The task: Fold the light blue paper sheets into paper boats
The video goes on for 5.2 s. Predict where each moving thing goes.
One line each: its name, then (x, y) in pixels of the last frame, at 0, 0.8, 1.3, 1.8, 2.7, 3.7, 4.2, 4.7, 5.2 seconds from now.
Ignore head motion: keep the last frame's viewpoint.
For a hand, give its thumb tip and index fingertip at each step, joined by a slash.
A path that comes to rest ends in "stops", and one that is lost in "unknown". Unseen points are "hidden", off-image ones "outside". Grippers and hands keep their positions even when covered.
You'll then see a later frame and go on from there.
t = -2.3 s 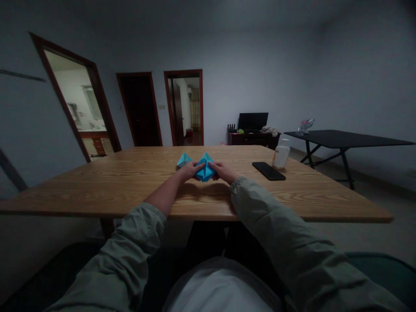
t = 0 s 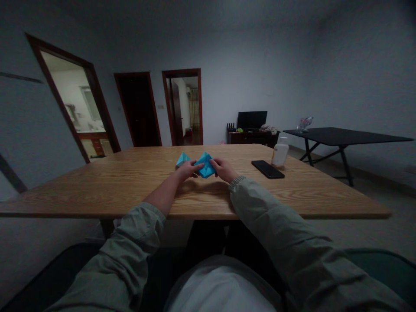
bright blue paper sheet: (205, 166) (201, 167) (205, 167) (204, 167) (206, 177) (204, 166) (205, 164) stops
left hand: (205, 165)/(202, 167) (202, 159)/(200, 156) (208, 166)/(204, 157) (205, 169)/(206, 159) (204, 181)/(204, 176) (203, 168)/(198, 155) (200, 166)/(197, 161) (196, 158)/(196, 154) (197, 170)/(200, 158)
right hand: (209, 160)/(211, 168) (201, 176)/(201, 158) (206, 166)/(201, 159) (205, 170)/(203, 159) (208, 183)/(207, 179) (215, 171)/(210, 170) (215, 163)/(212, 164) (214, 169)/(210, 158) (216, 167)/(212, 155)

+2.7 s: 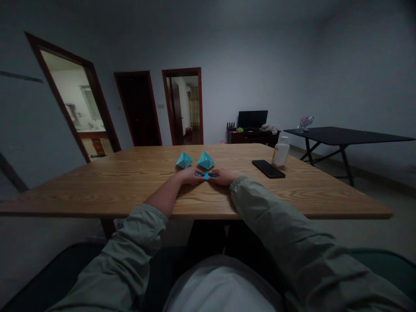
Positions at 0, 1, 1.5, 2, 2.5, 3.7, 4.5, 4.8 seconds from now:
bright blue paper sheet: (207, 176) (204, 165) stops
left hand: (204, 180)/(204, 175) (204, 167)/(199, 154) (201, 165)/(197, 160) (196, 157)/(196, 153) (198, 169)/(201, 157) (208, 166)/(206, 158) stops
right hand: (209, 182)/(207, 178) (215, 170)/(211, 169) (216, 162)/(212, 164) (214, 168)/(210, 157) (216, 166)/(213, 155) (206, 167)/(205, 159) unknown

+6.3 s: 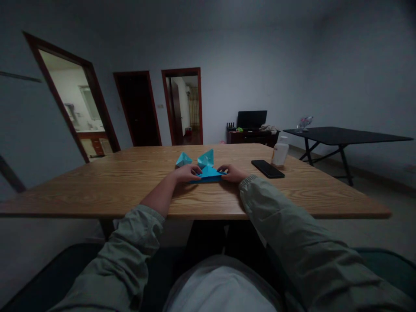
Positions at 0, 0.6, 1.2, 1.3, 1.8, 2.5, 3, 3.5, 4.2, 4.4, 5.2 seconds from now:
bright blue paper sheet: (209, 174) (209, 175) (209, 172) (209, 171) (209, 158) (215, 154) (219, 158) (214, 167) (208, 168) stops
left hand: (199, 180)/(202, 175) (201, 182)/(202, 173) (194, 174)/(197, 173) (193, 172)/(196, 171) (193, 166)/(193, 165) (199, 160)/(195, 167) (194, 154)/(192, 160) (197, 166)/(195, 160) (191, 155)/(190, 153) (188, 153)/(188, 151) (188, 155)/(186, 156)
right hand: (223, 178)/(218, 172) (218, 181)/(217, 177) (224, 174)/(223, 172) (224, 172)/(223, 170) (227, 161)/(228, 161) (230, 155)/(233, 152) (244, 147)/(244, 148) (231, 150)/(232, 151) (224, 163)/(220, 160) unknown

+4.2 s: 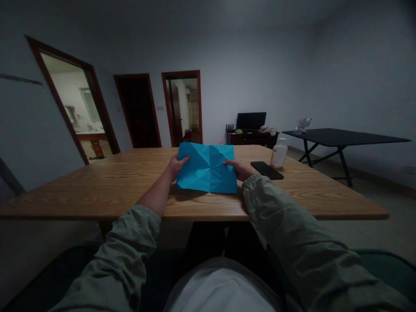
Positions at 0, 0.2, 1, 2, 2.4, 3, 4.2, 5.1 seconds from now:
bright blue paper sheet: (208, 169) (207, 167) (209, 169) (210, 181) (212, 183) stops
left hand: (190, 156)/(190, 154) (188, 155)/(187, 152) (187, 156)/(186, 157) (183, 178)/(186, 166) (197, 176)/(198, 169) (205, 178)/(198, 172) (205, 178)/(199, 171) unknown

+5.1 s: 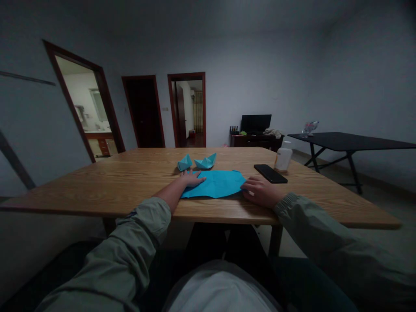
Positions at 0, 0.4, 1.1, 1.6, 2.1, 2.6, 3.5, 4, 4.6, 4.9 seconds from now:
light blue paper boat: (185, 163) (185, 163) (185, 163) (185, 163) (185, 163) (185, 163) (185, 163) (184, 163) (189, 150) (214, 159)
right hand: (245, 192)/(243, 192) (247, 188)/(245, 188) (255, 198)/(249, 200) (207, 173)/(204, 172) (213, 174)/(221, 169) (224, 173)/(234, 167) (226, 174)/(231, 170) (225, 174)/(229, 171) (224, 158)/(225, 156) (228, 151)/(222, 154)

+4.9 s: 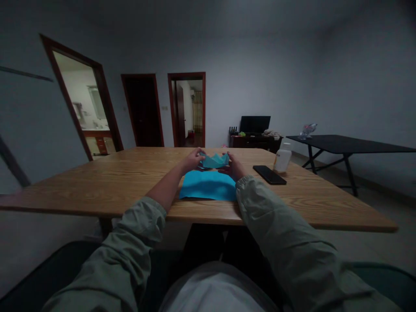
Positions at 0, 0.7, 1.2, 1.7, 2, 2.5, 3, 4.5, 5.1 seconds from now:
light blue paper boat: (214, 160) (214, 158) (211, 162) (209, 168) (208, 169) (204, 172) (207, 165) (216, 164) (205, 160)
left hand: (206, 158)/(205, 153) (207, 155)/(208, 150) (204, 162)/(206, 153) (207, 160)/(207, 159) (206, 162)/(206, 158) (207, 171)/(208, 166) (204, 160)/(204, 156) (212, 159)/(214, 161) (201, 155)/(201, 158)
right hand: (228, 152)/(222, 154) (220, 154)/(218, 157) (218, 165)/(214, 155) (219, 169)/(211, 161) (214, 170)/(210, 162) (209, 173)/(206, 172) (207, 169)/(212, 174) (212, 162)/(212, 165) (222, 158)/(221, 162)

